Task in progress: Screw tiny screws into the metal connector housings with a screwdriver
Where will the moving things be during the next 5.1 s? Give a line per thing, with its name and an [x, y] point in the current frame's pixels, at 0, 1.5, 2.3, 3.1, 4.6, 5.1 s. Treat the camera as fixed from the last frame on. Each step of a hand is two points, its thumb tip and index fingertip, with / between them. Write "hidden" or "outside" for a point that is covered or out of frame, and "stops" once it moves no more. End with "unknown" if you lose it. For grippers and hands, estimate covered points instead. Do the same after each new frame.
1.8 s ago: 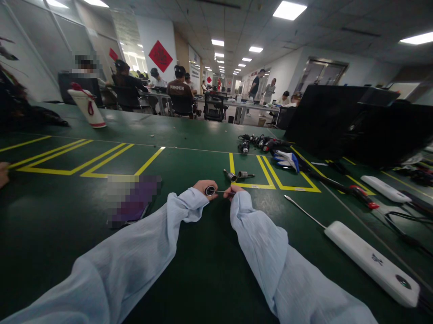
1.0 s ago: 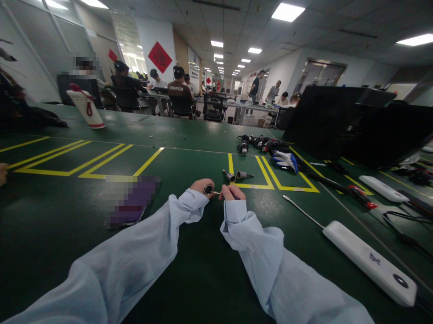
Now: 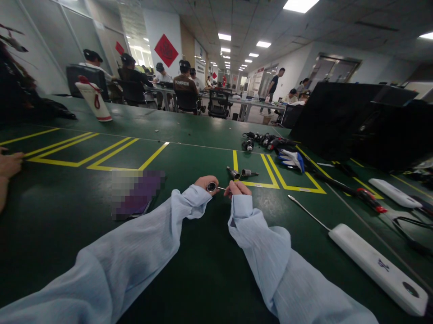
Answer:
purple-handled screwdriver: [229, 190] [229, 190] [229, 189] [224, 186] [274, 176] [273, 171]
metal connector housing: [212, 186] [210, 183] [208, 181] [210, 181] [268, 176] [267, 176]
left hand: [218, 190]/[216, 188] [218, 187]/[214, 186] [219, 185]/[213, 184] [217, 186]/[214, 179] [217, 200]/[220, 185] [217, 200]/[222, 187]
right hand: [231, 181]/[227, 191] [232, 180]/[228, 188] [231, 179]/[228, 186] [221, 184]/[221, 186] [268, 177]/[270, 174] [268, 170]/[268, 168]

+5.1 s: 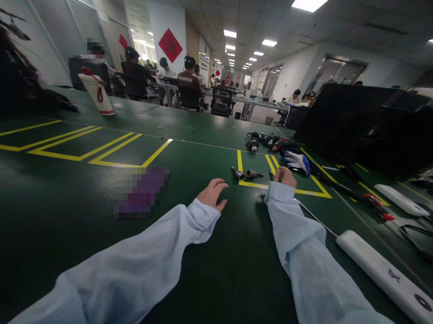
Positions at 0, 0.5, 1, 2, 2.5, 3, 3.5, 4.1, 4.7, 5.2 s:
purple-handled screwdriver: [281, 173] [243, 171] [241, 177] [227, 223] [232, 223] [253, 227] [248, 231] [247, 230] [244, 236] [234, 247]
metal connector housing: [238, 174] [234, 174] [231, 182] [215, 222] [217, 224] [214, 216] stops
tiny black screw: hidden hidden hidden hidden hidden [222, 243] [222, 243] [223, 242] [212, 227] hidden
left hand: [224, 201]/[228, 188] [225, 200]/[229, 188] [223, 199]/[227, 188] [214, 237]/[221, 221] [212, 235]/[218, 219] [212, 227]/[211, 211] [211, 219]/[203, 207] [213, 221]/[205, 208] [212, 221]/[210, 205] [212, 222]/[211, 206]
right hand: [276, 171]/[276, 169] [235, 179]/[236, 175] [234, 186]/[233, 181] [223, 239]/[218, 232] [228, 233]/[221, 225] [244, 218]/[239, 223] [241, 218]/[239, 234] [236, 219]/[236, 235] [239, 231]/[233, 237] [226, 244]/[221, 245]

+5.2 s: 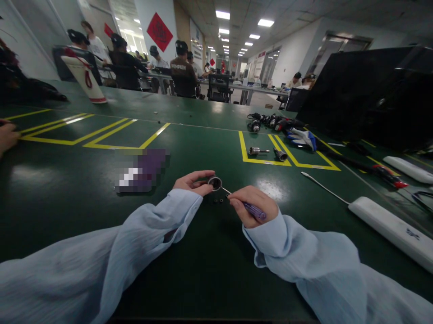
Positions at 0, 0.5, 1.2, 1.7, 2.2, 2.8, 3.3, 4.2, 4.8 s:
purple-handled screwdriver: [242, 203] [239, 210] [238, 212] [239, 212] [236, 213] [237, 213] [241, 213] [254, 197] [247, 202]
tiny black screw: [221, 201] hidden hidden hidden hidden hidden hidden [231, 215] hidden
right hand: [233, 201]/[228, 203] [227, 209]/[223, 208] [227, 212]/[223, 212] [227, 211]/[223, 211] [224, 213]/[221, 212] [225, 212]/[222, 212] [233, 209]/[228, 213] [239, 186]/[242, 205] [237, 199]/[231, 203]

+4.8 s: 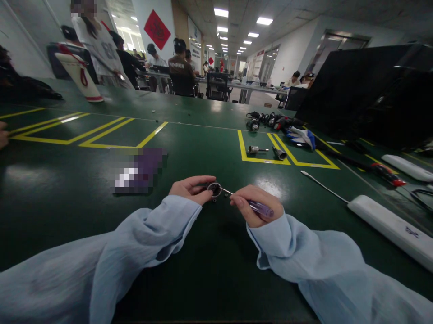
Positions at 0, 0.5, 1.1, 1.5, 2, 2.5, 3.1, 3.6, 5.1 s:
purple-handled screwdriver: [247, 202] [241, 217] [250, 192] [251, 193] [255, 189] [253, 192] [256, 192] [243, 210] [220, 204]
metal connector housing: [214, 190] [212, 193] [211, 191] [212, 192] [211, 190] [212, 191] [213, 191] [215, 194] [201, 158]
left hand: [217, 192]/[215, 178] [216, 191]/[215, 182] [214, 190]/[212, 181] [215, 190]/[213, 181] [213, 193]/[212, 180] [213, 194]/[213, 181] [214, 193]/[212, 182] [216, 194]/[216, 184] [203, 164]/[201, 149]
right hand: [236, 199]/[231, 204] [228, 213]/[224, 215] [241, 184]/[239, 197] [240, 184]/[240, 199] [247, 178]/[245, 193] [243, 182]/[243, 197] [251, 183]/[245, 197] [231, 211]/[226, 212] [217, 215]/[213, 215]

